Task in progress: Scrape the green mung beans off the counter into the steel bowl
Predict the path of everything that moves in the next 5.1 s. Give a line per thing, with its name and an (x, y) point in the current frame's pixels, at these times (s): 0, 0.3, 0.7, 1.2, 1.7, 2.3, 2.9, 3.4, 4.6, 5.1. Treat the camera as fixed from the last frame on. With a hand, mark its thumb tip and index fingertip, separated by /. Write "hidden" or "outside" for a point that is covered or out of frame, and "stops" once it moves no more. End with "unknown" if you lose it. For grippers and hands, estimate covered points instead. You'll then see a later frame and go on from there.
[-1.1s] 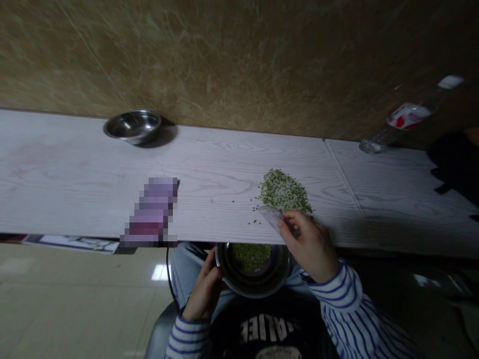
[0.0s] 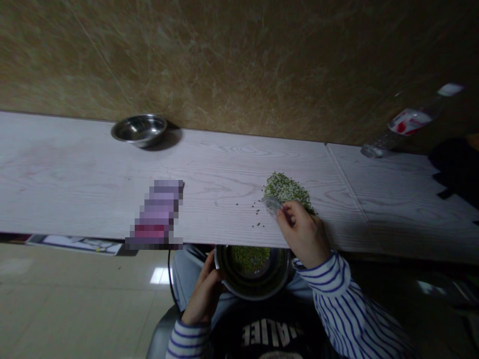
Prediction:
steel bowl with mung beans: (252, 270) (250, 270) (245, 268) (243, 268) (249, 269) (260, 273) (263, 274) (262, 274) (270, 277) (257, 282)
clear plastic protractor: (272, 205) (266, 205) (259, 201) (242, 186) (233, 205) (247, 228) (246, 218) (250, 232) (268, 238) (286, 237)
left hand: (224, 268)/(221, 246) (223, 269)/(219, 246) (218, 268)/(216, 244) (215, 272)/(214, 246) (223, 278)/(219, 250) (234, 283)/(230, 256) (236, 284)/(232, 256) (236, 283)/(232, 256) (242, 288)/(237, 258) (235, 298)/(228, 267)
right hand: (281, 212)/(280, 211) (274, 211)/(273, 210) (268, 205)/(266, 204) (250, 186)/(249, 184) (243, 199)/(237, 202) (254, 222)/(248, 223) (257, 212)/(249, 213) (258, 228)/(252, 226) (280, 240)/(272, 235) (307, 240)/(294, 231)

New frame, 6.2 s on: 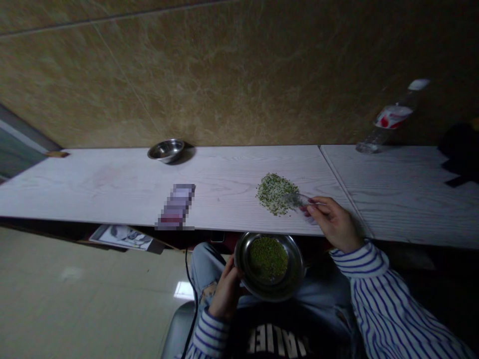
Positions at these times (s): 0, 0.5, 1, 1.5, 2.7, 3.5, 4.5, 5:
steel bowl with mung beans: (270, 265) (276, 261) (275, 259) (276, 259) (275, 256) (279, 256) stops
clear plastic protractor: (299, 202) (315, 198) (310, 197) (298, 203) (278, 200) (296, 183) (302, 188) (300, 191)
left hand: (243, 269)/(242, 251) (251, 260)/(248, 243) (250, 256)/(248, 240) (251, 254)/(250, 239) (251, 250)/(249, 239) (255, 251)/(254, 239) (257, 253)/(254, 239) (259, 253)/(257, 239)
right hand: (307, 208)/(308, 203) (319, 201)/(320, 195) (318, 200)/(317, 194) (307, 209)/(303, 198) (287, 199)/(279, 194) (306, 188)/(305, 183) (309, 194)/(307, 189) (306, 197)/(305, 192)

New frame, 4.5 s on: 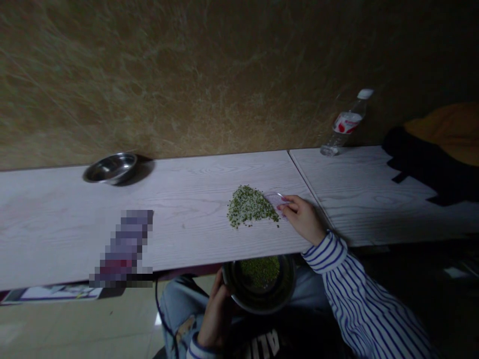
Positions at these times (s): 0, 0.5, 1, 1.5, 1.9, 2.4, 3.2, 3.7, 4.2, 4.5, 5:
clear plastic protractor: (275, 200) (273, 205) (276, 208) (289, 212) (289, 219) (294, 222) (297, 231) (291, 236) (294, 240) (291, 239) (291, 234)
right hand: (282, 206)/(280, 201) (279, 211)/(278, 205) (284, 213)/(280, 206) (298, 217)/(295, 210) (297, 224)/(294, 216) (306, 227)/(303, 219) (310, 237)/(308, 229) (303, 241)/(299, 232) (310, 246)/(306, 237) (305, 244)/(301, 235) (303, 240)/(298, 230)

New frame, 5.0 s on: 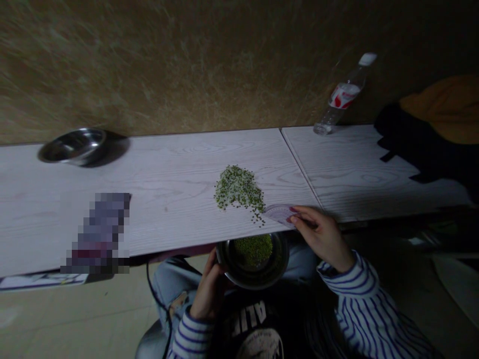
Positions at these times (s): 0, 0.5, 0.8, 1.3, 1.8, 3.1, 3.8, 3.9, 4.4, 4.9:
steel bowl with mung beans: (252, 259) (250, 260) (249, 261) (247, 261) (244, 262) (245, 262) (238, 264) (239, 264) (242, 263) (243, 262)
clear plastic protractor: (280, 213) (277, 212) (274, 214) (272, 211) (269, 210) (256, 217) (247, 229) (261, 220) (281, 214) (276, 213)
left hand: (226, 265)/(225, 244) (225, 265)/(224, 247) (224, 264)/(223, 245) (222, 265)/(221, 245) (219, 264)/(217, 245) (218, 265)/(217, 243) (210, 267)/(210, 244) (211, 266)/(211, 244) (213, 264)/(213, 243) (215, 265)/(215, 245)
right hand: (291, 218)/(288, 209) (288, 217)/(285, 208) (285, 216)/(281, 208) (281, 214)/(277, 205) (277, 214)/(272, 205) (270, 220)/(265, 211) (263, 230)/(256, 222) (275, 224)/(270, 215) (295, 217)/(291, 209) (287, 218)/(282, 209)

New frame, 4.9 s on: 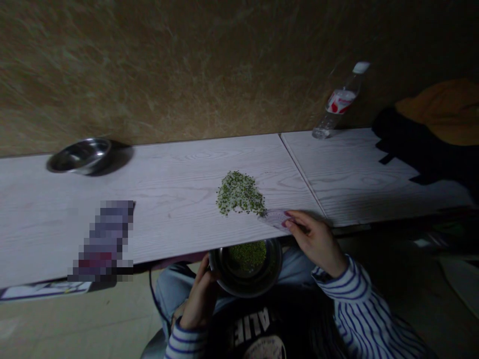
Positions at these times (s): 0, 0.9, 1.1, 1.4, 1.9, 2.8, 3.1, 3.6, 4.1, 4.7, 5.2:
clear plastic protractor: (278, 218) (284, 209) (293, 203) (283, 208) (288, 215) (284, 221) (284, 223) (287, 220) (281, 221) (282, 217) (278, 218)
right hand: (288, 222)/(283, 214) (296, 215)/(293, 206) (305, 209)/(302, 201) (294, 211)/(291, 203) (299, 218)/(298, 212) (299, 227)/(297, 219) (298, 229)/(295, 221) (300, 227)/(297, 218) (294, 227)/(290, 219) (295, 223)/(292, 215) (291, 224)/(287, 216)

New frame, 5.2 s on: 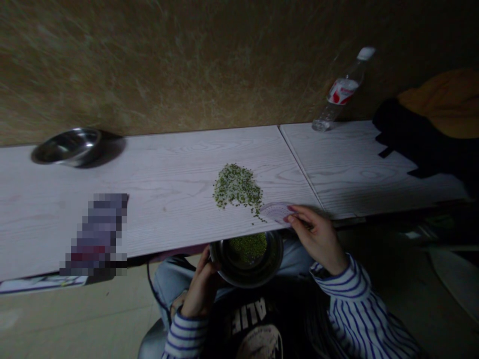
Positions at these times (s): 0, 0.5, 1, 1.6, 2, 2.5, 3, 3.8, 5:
clear plastic protractor: (276, 211) (279, 209) (276, 211) (268, 213) (262, 215) (255, 225) (268, 220) (273, 208) (271, 208)
right hand: (288, 217)/(285, 209) (291, 214)/(288, 207) (288, 216)/(285, 208) (281, 218)/(277, 209) (277, 218)/(271, 209) (270, 226)/(264, 218) (283, 224)/(277, 215) (287, 212)/(283, 205) (284, 212)/(280, 204)

